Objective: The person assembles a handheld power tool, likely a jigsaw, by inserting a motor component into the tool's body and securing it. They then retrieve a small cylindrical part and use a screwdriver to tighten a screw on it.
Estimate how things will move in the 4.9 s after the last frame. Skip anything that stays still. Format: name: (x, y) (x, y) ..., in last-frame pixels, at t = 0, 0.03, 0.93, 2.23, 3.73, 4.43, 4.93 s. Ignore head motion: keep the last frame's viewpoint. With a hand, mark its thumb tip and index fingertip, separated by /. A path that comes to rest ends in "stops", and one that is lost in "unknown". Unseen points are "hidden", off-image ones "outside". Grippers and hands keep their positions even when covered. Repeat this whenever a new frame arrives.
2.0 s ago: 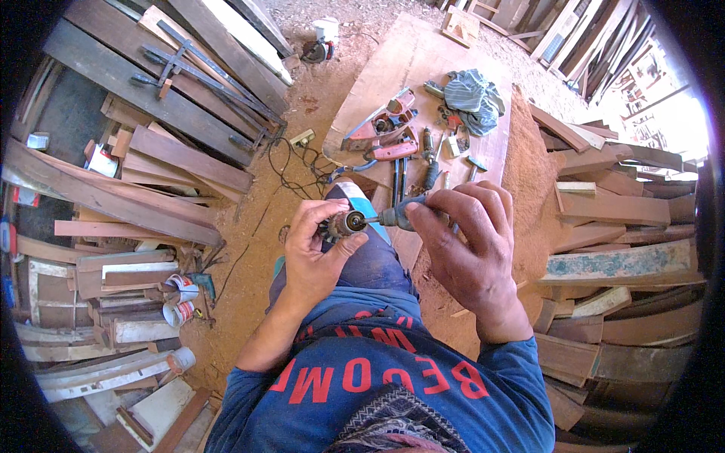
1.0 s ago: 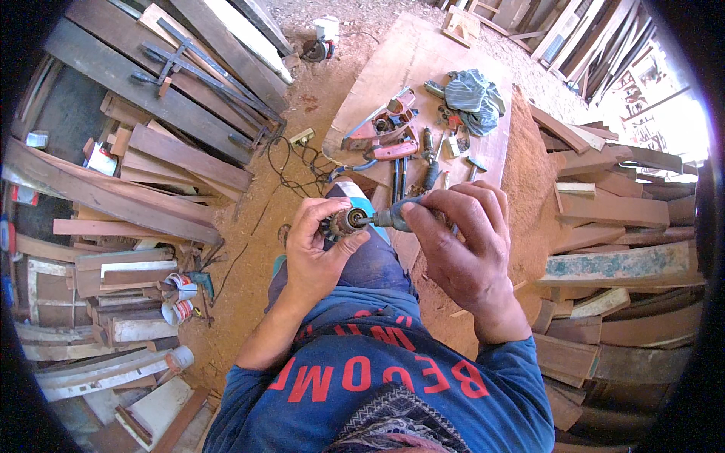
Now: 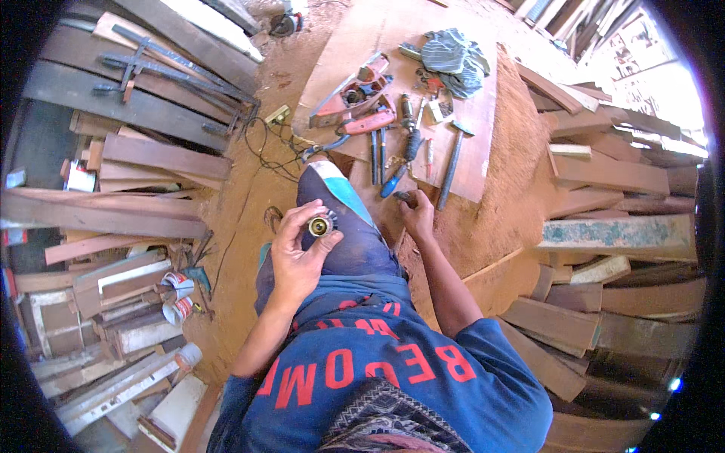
metal motor armature with bearing: (321, 225) (322, 225) (326, 225) (306, 241) (297, 239) stops
left hand: (340, 238)/(322, 209) (341, 237)/(323, 209) (349, 238)/(325, 205) (338, 246)/(309, 214) (321, 242)/(288, 219) (333, 246)/(301, 216) (331, 247)/(299, 217)
right hand: (400, 200)/(405, 195) (400, 201)/(405, 195) (336, 251)/(322, 194) (329, 267)/(310, 230) (326, 267)/(309, 217) (327, 264)/(311, 231) (321, 261)/(307, 229)

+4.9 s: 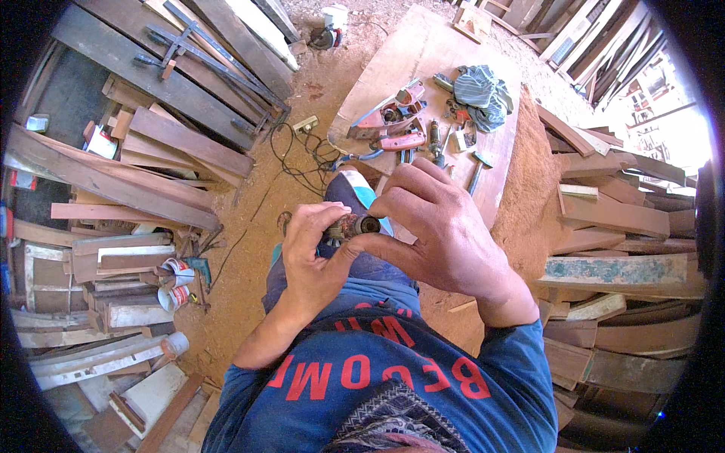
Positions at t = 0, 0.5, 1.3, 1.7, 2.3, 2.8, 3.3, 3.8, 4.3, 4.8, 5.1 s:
metal motor armature with bearing: (346, 226) (346, 226) (344, 226) (347, 226) (344, 227) (346, 229) (346, 231) (347, 232) (347, 232) (331, 221) (326, 218)
left hand: (367, 240)/(344, 208) (367, 238)/(346, 208) (363, 236)/(341, 206) (359, 236)/(340, 208) (360, 237)/(343, 209) (365, 239)/(345, 210) (367, 242)/(348, 212) (368, 242)/(348, 213) (367, 242)/(346, 213) (350, 229)/(327, 200) (344, 223)/(322, 197)
right hand: (369, 243)/(364, 211) (370, 244)/(383, 220) (368, 252)/(367, 218) (366, 252)/(374, 213) (374, 253)/(369, 226) (368, 248)/(380, 225) (377, 252)/(377, 226) (373, 256)/(375, 228) (370, 256)/(375, 227) (384, 244)/(386, 192) (349, 253)/(356, 205)

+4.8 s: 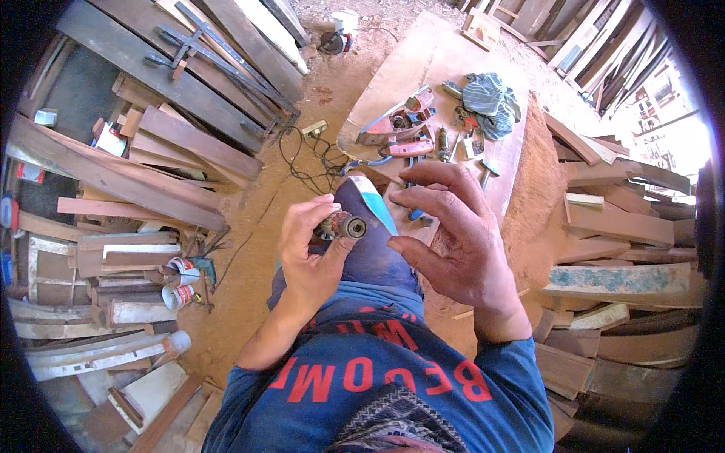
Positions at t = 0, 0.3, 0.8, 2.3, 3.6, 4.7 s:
right hand: (391, 249)/(394, 198) (357, 257)/(364, 210) (348, 246)/(370, 218) (368, 246)/(362, 207) (389, 230)/(386, 205) (378, 233)/(374, 205)

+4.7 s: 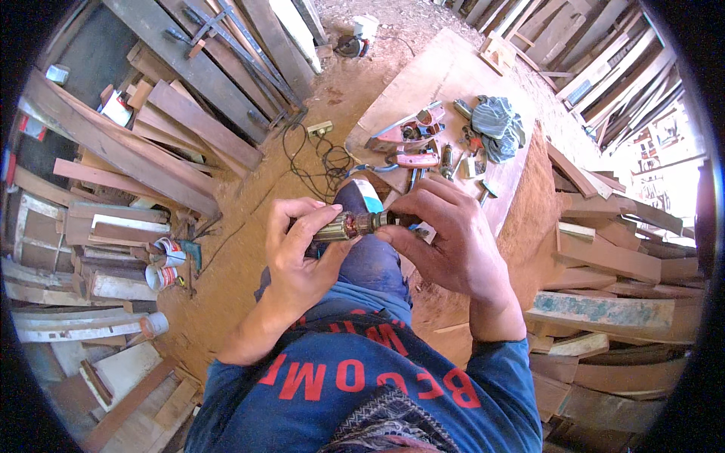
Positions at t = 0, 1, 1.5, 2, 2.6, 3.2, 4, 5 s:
metal motor armature with bearing: (346, 228) (346, 229) (345, 230) (345, 231) (349, 229) (346, 232) (341, 228) (334, 207)
left hand: (354, 233)/(339, 207) (359, 240)/(338, 209) (363, 247)/(337, 210) (361, 244)/(341, 213) (363, 245)/(340, 209) (363, 244)/(343, 210) (363, 241)/(344, 206) (345, 217)/(329, 194)
right hand: (388, 236)/(389, 208) (380, 245)/(383, 213) (377, 249)/(380, 218) (375, 252)/(380, 220) (377, 249)/(383, 219) (378, 252)/(382, 224) (391, 242)/(414, 179) (429, 251)/(438, 235)

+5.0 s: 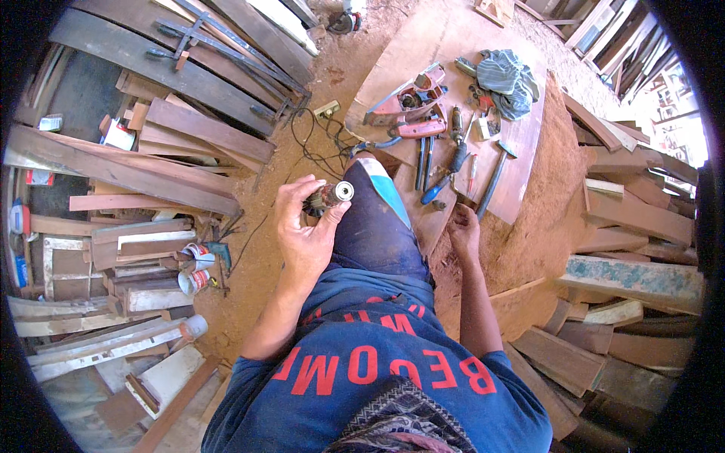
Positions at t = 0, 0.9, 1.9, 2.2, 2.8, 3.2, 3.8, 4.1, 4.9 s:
metal motor armature with bearing: (328, 196) (345, 205) (353, 208) (352, 206) (354, 207) (355, 206) (356, 207) stops
small gray oil bottle with nozzle: hidden (445, 197) (396, 198) (396, 197) (395, 193) (391, 201) (391, 195) (398, 195) (458, 184)
left hand: (343, 204)/(321, 184) (358, 216)/(343, 193) (369, 218)/(352, 192) (367, 218)/(351, 192) (374, 220)/(355, 193) (374, 218)/(354, 193) (378, 218)/(357, 191) stops
right hand: (450, 223)/(458, 204) (440, 203)/(446, 191) (421, 213)/(407, 191) (422, 214)/(407, 191) (421, 212)/(406, 186) (419, 219)/(403, 193) (418, 215)/(402, 189) (424, 215)/(410, 190) (451, 193)/(458, 180)

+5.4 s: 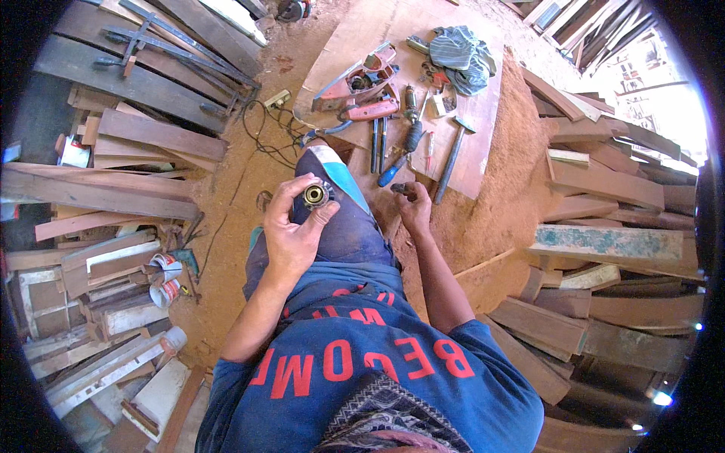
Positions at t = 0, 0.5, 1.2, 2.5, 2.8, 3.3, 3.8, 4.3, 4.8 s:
metal motor armature with bearing: (316, 195) (322, 198) (315, 202) (309, 196) (305, 192) (301, 188) (299, 184) (319, 204) (313, 208)
left hand: (331, 206)/(314, 180) (341, 208)/(321, 181) (340, 208)/(321, 184) (328, 207)/(303, 185) (329, 202)/(302, 179) (327, 201)/(299, 177) (323, 197)/(295, 173) (338, 209)/(314, 183) (337, 211)/(311, 186)
right hand: (398, 193)/(403, 186) (403, 196)/(409, 180) (339, 215)/(322, 181) (317, 221)/(315, 171) (323, 238)/(315, 173) (314, 256)/(310, 173) (330, 233)/(326, 166) (340, 218)/(330, 185) (331, 224)/(317, 188)

